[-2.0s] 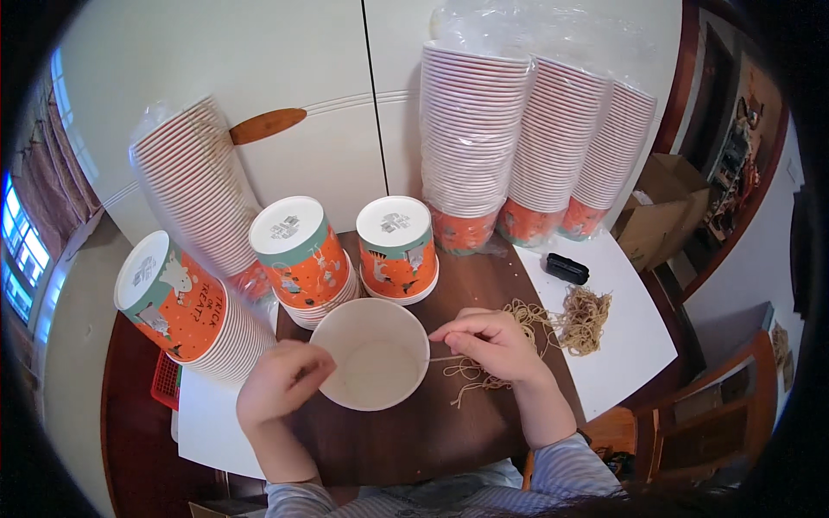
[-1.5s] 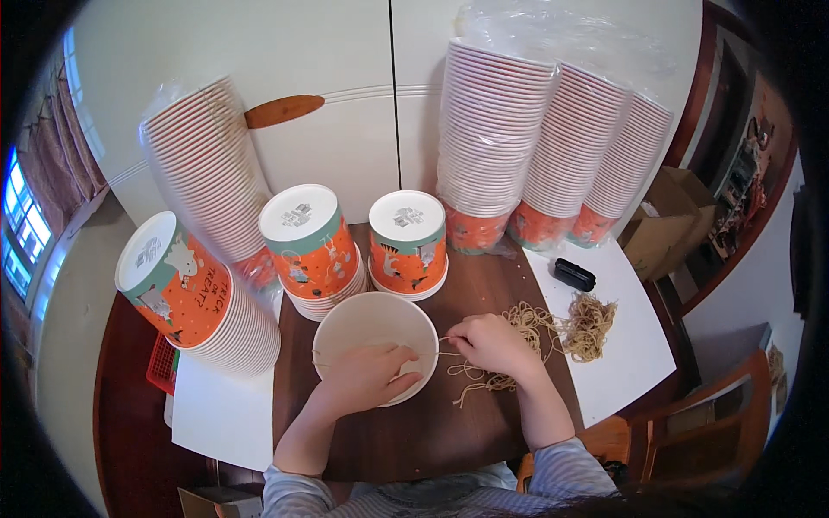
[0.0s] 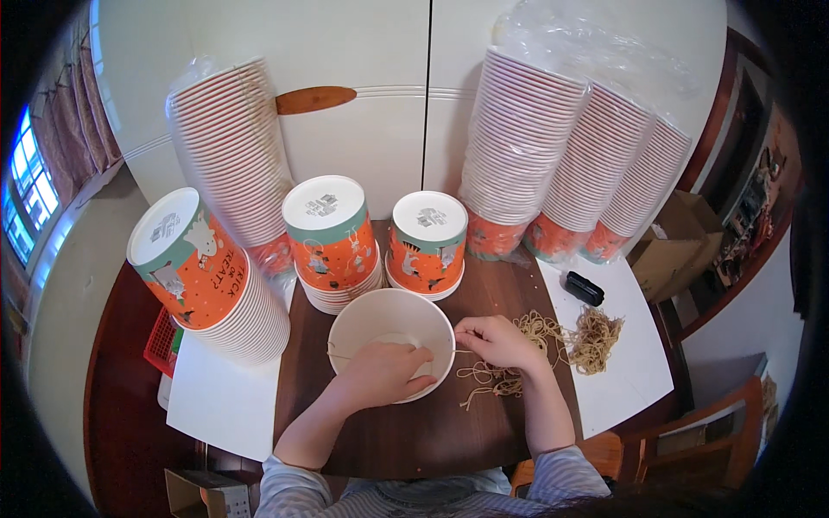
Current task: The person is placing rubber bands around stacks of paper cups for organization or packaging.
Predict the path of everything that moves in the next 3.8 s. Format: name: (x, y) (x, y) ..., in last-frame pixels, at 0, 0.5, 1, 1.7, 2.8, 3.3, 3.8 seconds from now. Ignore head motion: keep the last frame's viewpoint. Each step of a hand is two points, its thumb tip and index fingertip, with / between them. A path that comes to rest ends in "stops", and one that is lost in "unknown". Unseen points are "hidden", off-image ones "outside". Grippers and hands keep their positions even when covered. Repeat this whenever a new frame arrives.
orange printed paper bucket: (391, 346) (392, 346) (388, 347) (377, 334) (393, 333) (394, 334) (385, 343)
piece of tan twine: (462, 352) (462, 353) (457, 356) (423, 339) (419, 343) (419, 344) (432, 358)
left hand: (432, 379)/(427, 359) (431, 379)/(426, 361) (441, 385)/(424, 371) (409, 377)/(404, 368) (398, 377)/(403, 362) (405, 379)/(410, 366) (430, 389)/(425, 381)
right hand: (458, 339)/(454, 337) (454, 339)/(453, 340) (450, 346)/(449, 346) (447, 339)/(448, 339) (437, 334)/(432, 334) (435, 331)/(432, 336) (442, 337)/(441, 341)

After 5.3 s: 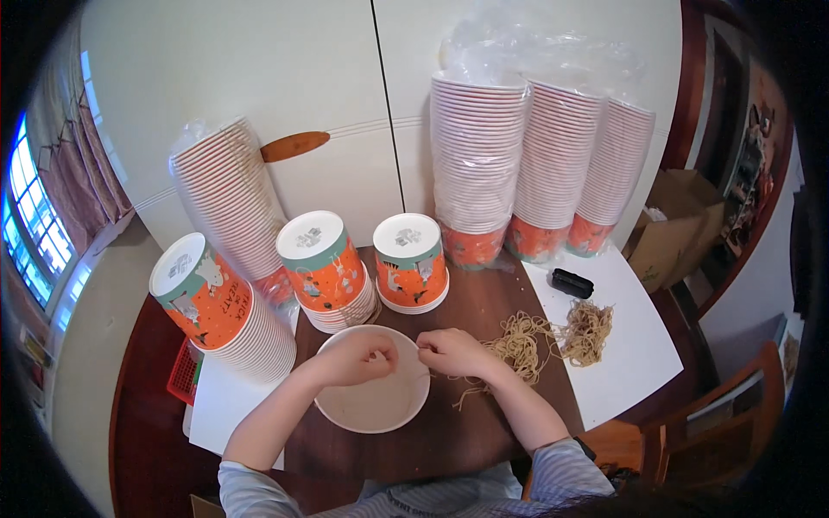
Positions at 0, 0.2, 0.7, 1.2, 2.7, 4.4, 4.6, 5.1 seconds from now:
piece of tan twine: (404, 379) (407, 384) (410, 385) (396, 358) (431, 347) (425, 354) (429, 345) (426, 342)
left hand: (390, 367)/(392, 366) (394, 369)/(394, 365) (409, 367)/(404, 360) (376, 369)/(372, 365) (422, 371)/(424, 366) unknown
right hand: (419, 353)/(423, 352) (419, 353)/(423, 353) (414, 357)/(418, 355) (415, 351)/(415, 341) (450, 314)/(442, 313) (436, 349)/(433, 344) (443, 330)/(441, 330) (449, 323)/(446, 323)

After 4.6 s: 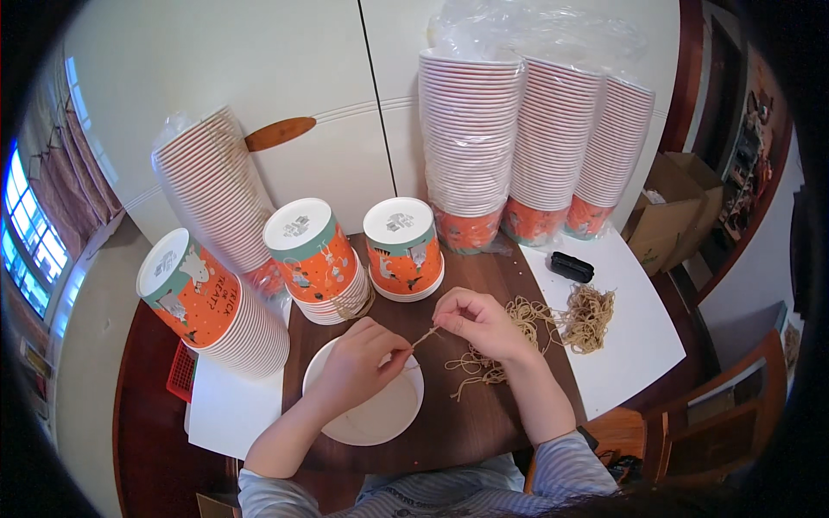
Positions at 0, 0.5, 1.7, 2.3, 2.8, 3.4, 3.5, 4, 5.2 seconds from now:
orange printed paper bucket: (363, 390) (363, 390) (363, 390) (375, 392) (378, 388) (378, 388) (378, 388) (375, 383) (376, 378)
piece of tan twine: (424, 337) (420, 333) (406, 346) (416, 364) (418, 360) (414, 348) (414, 343) (418, 356) (419, 355)
left hand: (405, 355)/(404, 348) (396, 349)/(393, 346) (402, 356)/(400, 347) (405, 399)/(410, 382) (404, 375)/(402, 343) (420, 355)/(426, 349) (419, 351)/(425, 351) (411, 343)/(417, 348) (416, 349)/(414, 345)
right hand: (437, 320)/(435, 320) (444, 312)/(441, 312) (413, 337)/(416, 334) (406, 336)/(410, 338) (411, 342)/(408, 330) (415, 338)/(412, 326) (417, 335)/(414, 323) (432, 365)/(426, 361) (421, 349)/(420, 340)

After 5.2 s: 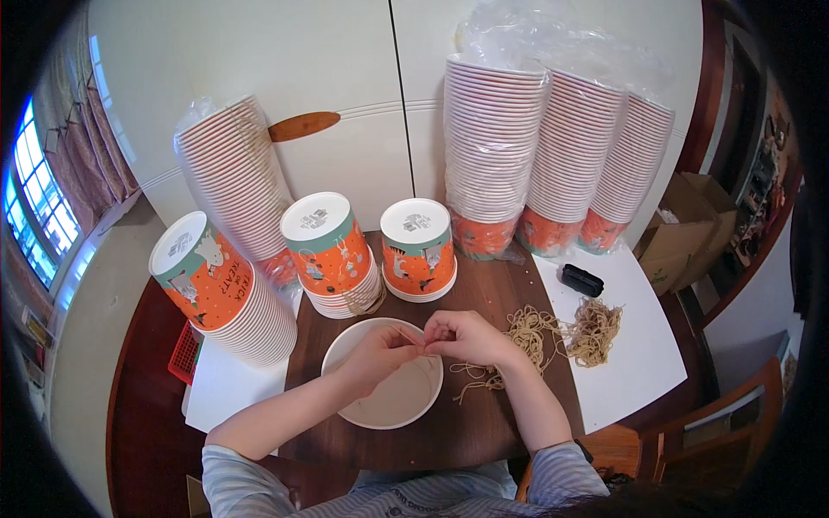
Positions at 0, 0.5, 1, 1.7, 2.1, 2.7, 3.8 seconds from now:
left hand: (424, 349)/(422, 344) (434, 370)/(429, 362) (418, 349)/(423, 344) (414, 340)/(420, 337) (420, 343)/(420, 339) (418, 344)/(409, 338) (411, 341)/(395, 340)

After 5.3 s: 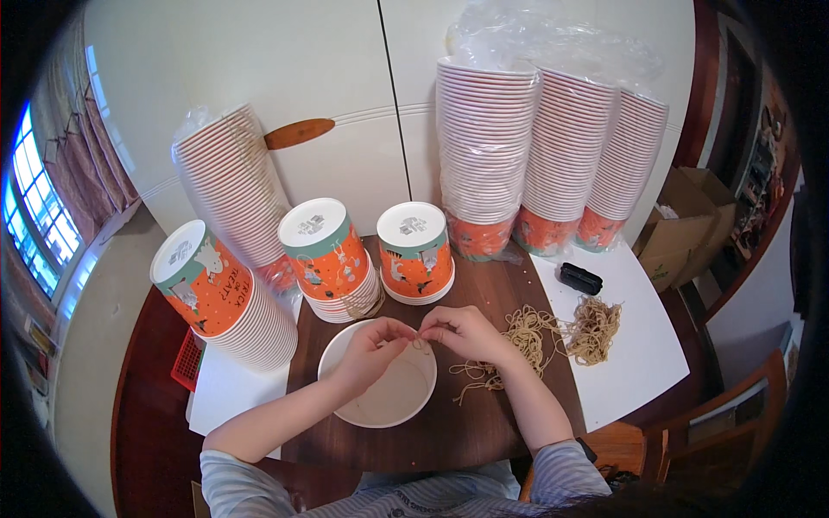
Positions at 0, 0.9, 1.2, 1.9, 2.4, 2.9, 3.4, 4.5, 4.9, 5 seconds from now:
left hand: (405, 343)/(411, 333) (405, 360)/(411, 345) (426, 359)/(425, 351) (421, 339)/(421, 337) (413, 332)/(417, 334) (416, 334)/(419, 334) (420, 339)/(423, 338) (421, 331)/(422, 329) (419, 338)/(424, 336) (413, 346)/(418, 345)

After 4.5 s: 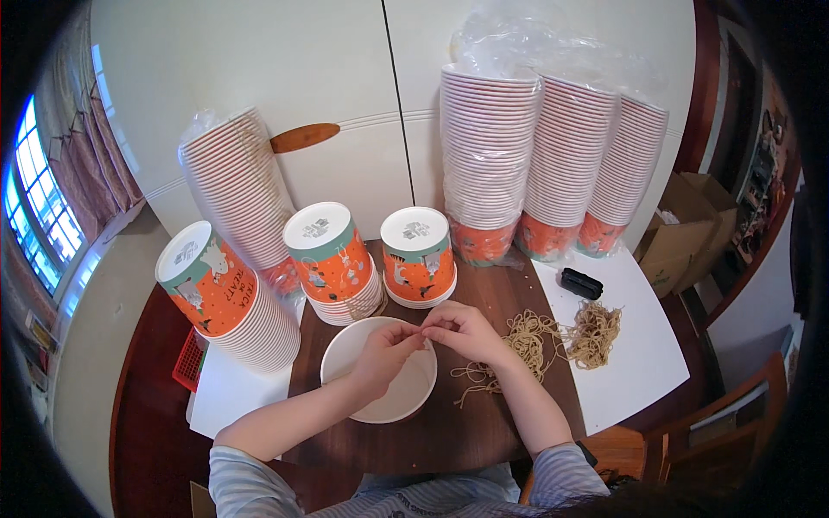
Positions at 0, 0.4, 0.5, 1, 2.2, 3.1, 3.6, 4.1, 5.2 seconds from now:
orange printed paper bucket: (378, 369) (377, 371) (373, 373) (340, 394) (348, 384) stops
piece of tan twine: (425, 343) (424, 349) (420, 355) (379, 408) (380, 415) (380, 410) (379, 405) (380, 406) (386, 402)
left hand: (423, 334)/(424, 332) (421, 340)/(426, 339) (416, 348)/(420, 348) (375, 415)/(378, 403) (375, 423)/(373, 418) (372, 414)/(368, 409) (374, 411)/(368, 409) (370, 414)/(367, 411) (389, 408)/(382, 403)
right hand: (427, 330)/(424, 327) (428, 335)/(426, 333) (425, 346)/(422, 343) (393, 407)/(390, 405) (388, 412)/(387, 409) (392, 412)/(392, 408) (395, 414)/(394, 412) (399, 402)/(386, 389) (401, 393)/(387, 395)

